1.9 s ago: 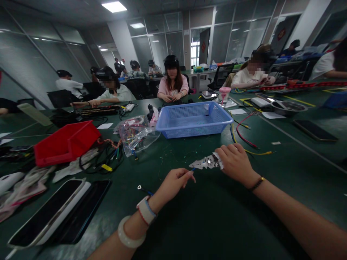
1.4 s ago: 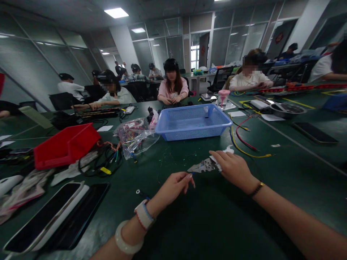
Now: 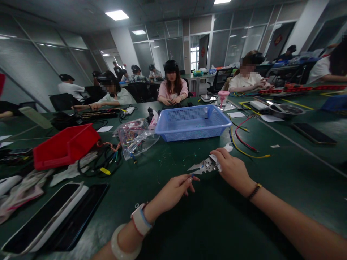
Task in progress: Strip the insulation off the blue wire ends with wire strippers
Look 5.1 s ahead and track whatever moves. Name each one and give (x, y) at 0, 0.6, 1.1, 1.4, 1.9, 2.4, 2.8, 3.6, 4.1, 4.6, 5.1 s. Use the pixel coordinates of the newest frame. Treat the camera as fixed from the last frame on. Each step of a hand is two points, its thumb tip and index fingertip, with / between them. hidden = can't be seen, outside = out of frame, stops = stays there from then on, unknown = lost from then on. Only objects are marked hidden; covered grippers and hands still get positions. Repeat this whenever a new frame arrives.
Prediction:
blue wire with ring terminal: (192, 178) (183, 218) (183, 217) (183, 217) (181, 216) (181, 217) stops
left hand: (193, 179)/(198, 181) (199, 185)/(203, 185) (197, 181)/(200, 183) (197, 181)/(200, 183) (198, 186)/(201, 191) (199, 188)/(202, 194) stops

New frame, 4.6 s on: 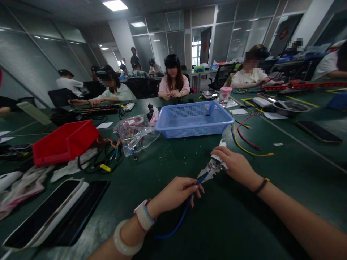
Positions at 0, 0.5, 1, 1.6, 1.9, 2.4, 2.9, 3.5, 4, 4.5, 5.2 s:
blue wire with ring terminal: (182, 218) (182, 218) (182, 218) (182, 218) (182, 217) (182, 218) (181, 217) (181, 215) (181, 212) (180, 208) (180, 205)
wire strippers with white-wrapped handles: (217, 162) (218, 163) (217, 163) (218, 162) (217, 162) (218, 162) (219, 162) (221, 159) (232, 148) (237, 125) (234, 99)
left hand: (200, 188)/(204, 192) (200, 188)/(204, 192) (200, 188)/(204, 192) (200, 188)/(204, 192) (200, 188)/(204, 192) (199, 188)/(204, 192) (200, 187)/(203, 193) (199, 187)/(202, 192) (197, 182)/(200, 187) (195, 179)/(199, 181) (192, 176)/(197, 178)
right hand: (221, 162)/(212, 154) (222, 162)/(214, 156) (223, 163)/(212, 155) (222, 160)/(215, 154) (221, 159)/(215, 154) (221, 159)/(216, 155) (222, 157)/(218, 154) (224, 153)/(219, 151) (239, 143)/(235, 140) (248, 121)/(242, 120) (237, 97)/(234, 95)

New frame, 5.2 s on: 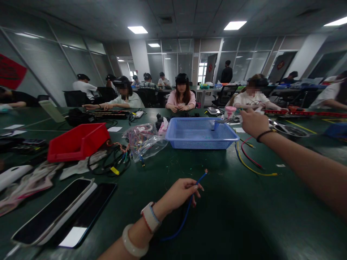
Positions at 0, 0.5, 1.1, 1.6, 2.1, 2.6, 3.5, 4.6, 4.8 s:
blue wire with ring terminal: (187, 217) (186, 216) (191, 210) (193, 213) (185, 212) (198, 176) (191, 173) (162, 189) (162, 190)
wire strippers with white-wrapped handles: (240, 119) (239, 158) (226, 172) (223, 176) (223, 179) (224, 191) (219, 194) (217, 199) (217, 199)
left hand: (199, 187)/(203, 190) (201, 186)/(204, 189) (202, 181)/(204, 189) (205, 186)/(205, 194) (204, 187)/(207, 190) (197, 183)/(202, 187) (190, 178)/(189, 178) (193, 177)/(188, 192) (194, 177)/(187, 191)
right hand: (243, 118)/(240, 116) (234, 161)/(231, 156) (233, 175)/(224, 168) (224, 178)/(218, 173) (220, 179)/(219, 182) (216, 198)/(222, 204) (215, 204)/(216, 207) (215, 211)/(211, 213) (214, 209)/(211, 213)

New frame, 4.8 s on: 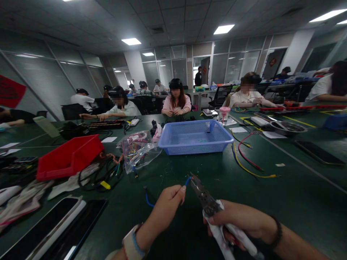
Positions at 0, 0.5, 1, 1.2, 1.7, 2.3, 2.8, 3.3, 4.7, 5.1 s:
blue wire with ring terminal: (152, 205) (152, 206) (152, 206) (152, 206) (152, 205) (151, 202) (150, 203) (150, 206) (153, 197) (148, 199)
wire strippers with white-wrapped handles: (213, 209) (213, 210) (212, 209) (212, 209) (212, 211) (212, 209) (211, 211) (211, 211) (204, 200) (206, 199)
left hand: (186, 187)/(180, 203) (187, 186)/(182, 203) (188, 187)/(182, 204) (188, 188)/(182, 205) (188, 190)/(182, 207) (186, 191)/(180, 208) (187, 193)/(181, 209) (186, 194)/(182, 209) (185, 185)/(186, 193) (178, 180)/(181, 186)
right hand: (209, 223)/(208, 227) (208, 221)/(206, 225) (209, 222)/(204, 224) (207, 221)/(206, 228) (206, 223)/(208, 232) (208, 222)/(212, 231) (205, 222)/(210, 237) (204, 223)/(210, 237) (200, 204)/(191, 212) (204, 203)/(194, 213)

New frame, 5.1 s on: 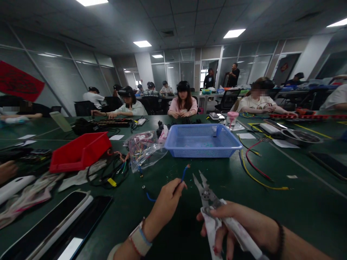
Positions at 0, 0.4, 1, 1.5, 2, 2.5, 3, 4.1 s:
blue wire with ring terminal: (153, 200) (156, 200) (166, 208) stops
wire strippers with white-wrapped handles: (212, 207) (222, 188) (215, 195) (213, 198) (215, 195) (219, 195) (218, 198) (226, 185)
left hand: (184, 183)/(186, 191) (186, 186)/(189, 191) (207, 212)/(202, 204) (203, 211)/(202, 215) (200, 206)/(200, 211) (205, 211)/(200, 207) (210, 224)/(203, 210) (198, 201)/(198, 208)
right hand: (210, 210)/(199, 220) (215, 189)/(210, 190) (209, 192)/(200, 192) (206, 196)/(199, 204) (210, 191)/(201, 202) (210, 197)/(205, 194) (208, 201)/(205, 201) (216, 189)/(213, 189)

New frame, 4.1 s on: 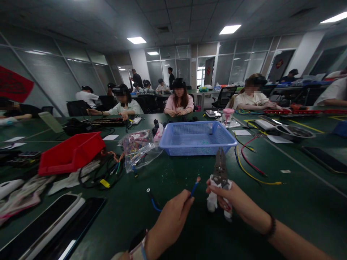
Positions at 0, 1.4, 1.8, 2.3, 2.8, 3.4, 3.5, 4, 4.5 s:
wire strippers with white-wrapped handles: (220, 182) (225, 179) (229, 180) (222, 189) (221, 189) stops
left hand: (192, 200)/(193, 206) (192, 195)/(193, 209) (195, 199)/(196, 214) (199, 210)/(200, 222) (199, 213)/(201, 224) stops
right hand: (210, 186)/(207, 186) (215, 183)/(213, 179) (225, 185)/(221, 175) (228, 193)/(218, 173) (228, 197)/(217, 174) (226, 198)/(216, 174) (227, 198)/(216, 175) (231, 195)/(217, 175) (229, 193)/(217, 178)

